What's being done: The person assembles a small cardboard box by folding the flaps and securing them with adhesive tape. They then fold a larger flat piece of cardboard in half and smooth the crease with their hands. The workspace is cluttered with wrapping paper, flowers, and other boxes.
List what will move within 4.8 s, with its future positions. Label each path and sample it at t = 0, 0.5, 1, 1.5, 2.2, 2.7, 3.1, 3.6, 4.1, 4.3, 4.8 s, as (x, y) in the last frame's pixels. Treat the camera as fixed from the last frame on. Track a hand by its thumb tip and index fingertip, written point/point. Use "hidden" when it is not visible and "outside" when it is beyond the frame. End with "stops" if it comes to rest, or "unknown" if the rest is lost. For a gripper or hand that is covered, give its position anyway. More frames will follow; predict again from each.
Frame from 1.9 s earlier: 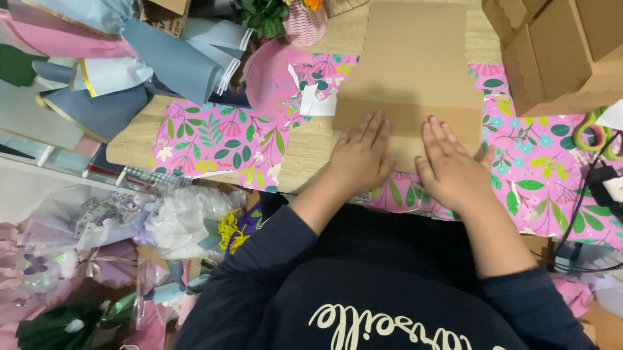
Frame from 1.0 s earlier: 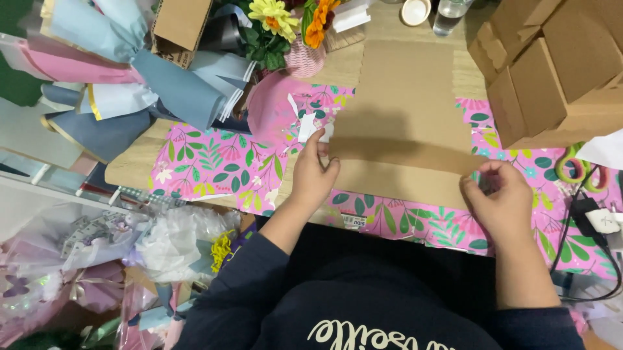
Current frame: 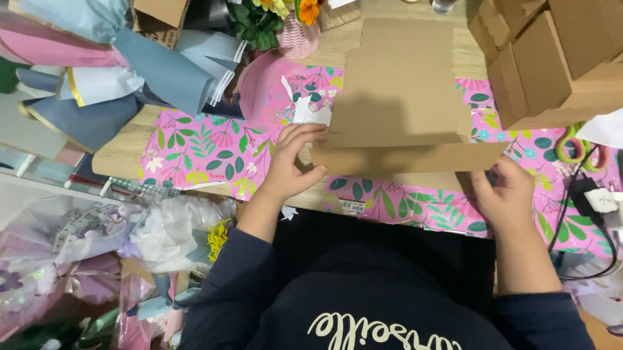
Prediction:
left hand: (324, 167)/(325, 142) (329, 155)/(328, 160) (328, 151)/(314, 160) (337, 130)/(326, 126) (371, 154)/(355, 137) (390, 185)/(387, 143) (372, 188)/(375, 151) (406, 217)/(392, 165) (392, 208)/(382, 162) (374, 201)/(362, 156) (376, 197)/(346, 150)
right hand: (476, 165)/(476, 161) (468, 168)/(468, 155) (459, 169)/(479, 157) (455, 160)/(474, 142) (437, 163)/(429, 142) (376, 200)/(390, 150) (392, 196)/(406, 149) (394, 197)/(392, 157) (405, 199)/(413, 160) (428, 197)/(442, 162) (419, 196)/(442, 164)

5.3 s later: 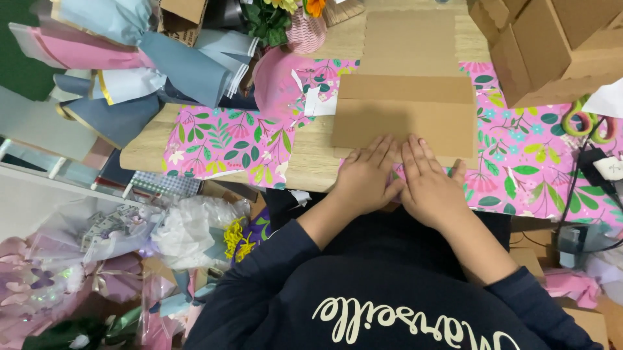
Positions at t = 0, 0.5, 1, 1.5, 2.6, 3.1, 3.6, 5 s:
flat brown cardboard box blank: (406, 104) (404, 108) (401, 108) (401, 108) (402, 111) (403, 108) (408, 112) (399, 146)
left hand: (406, 182)/(396, 142) (384, 159)/(389, 146) (385, 159)/(388, 147) (384, 159)/(388, 148) (367, 153)/(346, 112) (357, 146)/(328, 106) (337, 140)/(337, 125) (306, 160)/(324, 159)
right hand: (406, 185)/(404, 146) (403, 177)/(403, 147) (410, 163)/(405, 149) (412, 161)/(405, 149) (427, 158)/(458, 119) (435, 156)/(458, 128) (455, 151)/(519, 123) (439, 185)/(433, 164)

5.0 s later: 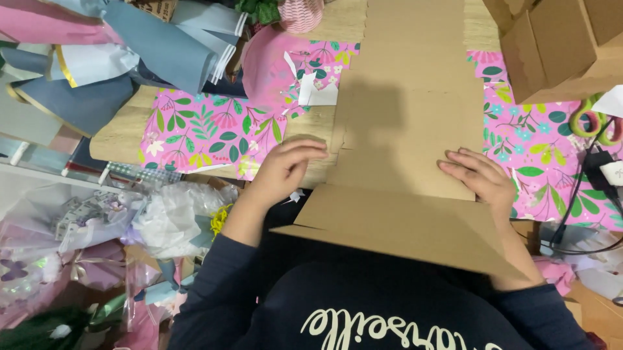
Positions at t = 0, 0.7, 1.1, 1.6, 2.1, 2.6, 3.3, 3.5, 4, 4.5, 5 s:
flat brown cardboard box blank: (409, 146) (413, 162) (411, 139) (409, 102) (406, 105) (403, 103) (404, 105) (406, 101) (412, 91) stops
left hand: (305, 157)/(326, 157) (324, 179)/(346, 160) (340, 171)/(344, 140) (351, 153)/(337, 159) (354, 144)/(316, 113) (353, 159)/(372, 143) (386, 187)/(390, 149) (388, 183)/(389, 144) (393, 170)/(397, 134) (385, 167)/(385, 131) (384, 172)/(380, 133)
right hand: (450, 191)/(444, 166) (446, 183)/(440, 165) (464, 167)/(455, 151) (445, 157)/(464, 148) (441, 150)/(482, 118) (438, 151)/(449, 137) (382, 201)/(390, 154) (388, 196)/(395, 149) (391, 178)/(401, 136) (400, 179)/(412, 136) (404, 179)/(423, 139)

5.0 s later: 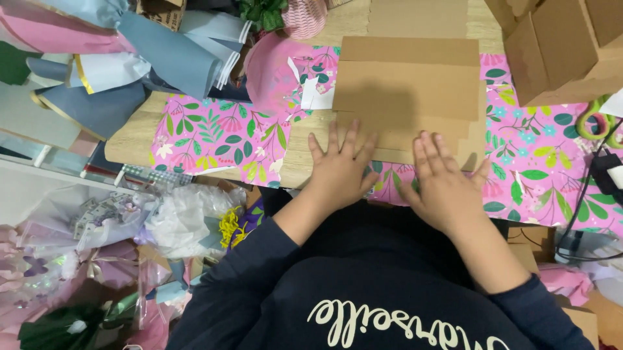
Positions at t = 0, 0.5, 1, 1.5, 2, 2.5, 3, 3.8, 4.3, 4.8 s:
flat brown cardboard box blank: (408, 94) (408, 95) (406, 95) (407, 94) (407, 93) (407, 93) (408, 93) (403, 94) (392, 94) (419, 84)
left hand: (379, 174)/(376, 135) (376, 175)/(381, 142) (359, 169)/(364, 141) (377, 176)/(382, 143) (378, 176)/(384, 145) (381, 178)/(393, 145) (382, 172)/(389, 148) (336, 160)/(343, 146) (337, 155)/(335, 133) (350, 128)/(353, 130)
right hand: (397, 180)/(417, 141) (413, 184)/(425, 145) (430, 182)/(436, 148) (415, 185)/(433, 147) (402, 188)/(405, 152) (398, 185)/(401, 150) (416, 173)/(405, 158) (467, 180)/(457, 159) (437, 170)/(450, 135) (408, 170)/(455, 111)

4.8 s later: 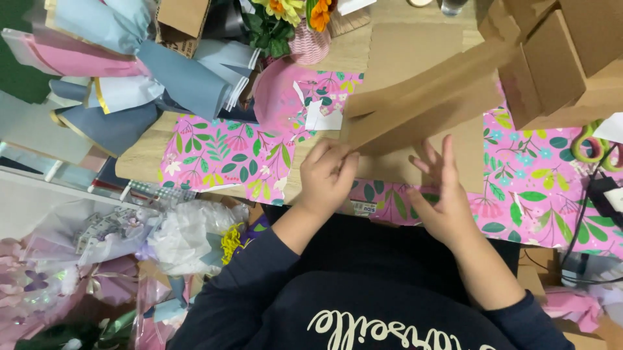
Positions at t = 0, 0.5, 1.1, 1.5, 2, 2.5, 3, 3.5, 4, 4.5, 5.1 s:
flat brown cardboard box blank: (419, 109) (408, 95) (427, 112) (402, 111) (405, 123) (410, 117) (410, 109) (411, 95) (412, 98) stops
left hand: (353, 149)/(357, 151) (411, 182)/(403, 160) (355, 139)/(350, 120) (370, 130)/(372, 132) (372, 196)/(364, 182) (365, 182)/(364, 180) (377, 172)/(368, 170) (383, 157)/(371, 150) (384, 159)/(384, 129) (387, 183)/(387, 150) (387, 189)/(385, 148)
right hand: (410, 190)/(453, 134) (426, 163)/(483, 110) (466, 146)/(482, 150) (468, 142)/(463, 143) (419, 215)/(421, 178) (415, 195)/(424, 193) (418, 187)/(419, 177) (407, 175)/(416, 142) (384, 185)/(401, 144) (375, 204)/(387, 151) (409, 203)/(445, 152)

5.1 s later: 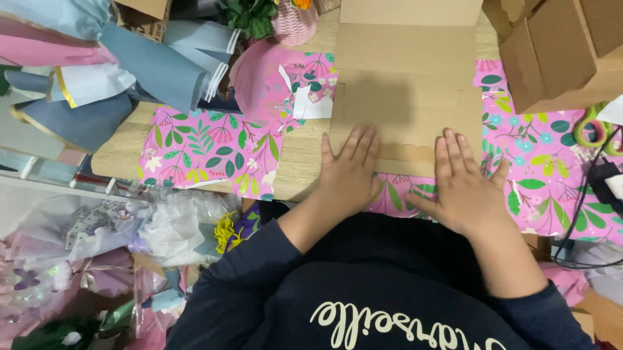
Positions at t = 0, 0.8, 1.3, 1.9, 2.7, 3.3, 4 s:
flat brown cardboard box blank: (405, 83) (404, 91) (399, 103) (372, 159) (402, 140) (372, 135) (366, 126)
left hand: (381, 178)/(377, 134) (353, 183)/(355, 143) (327, 163)/(327, 158) (259, 191)/(257, 193) (301, 172)/(302, 175) (301, 167)/(303, 155) (380, 176)/(373, 165)
right hand: (404, 193)/(442, 138) (426, 195)/(439, 153) (415, 200)/(417, 160) (441, 177)/(429, 172) (453, 222)/(462, 172) (439, 218)/(433, 190) (426, 202)/(432, 171)

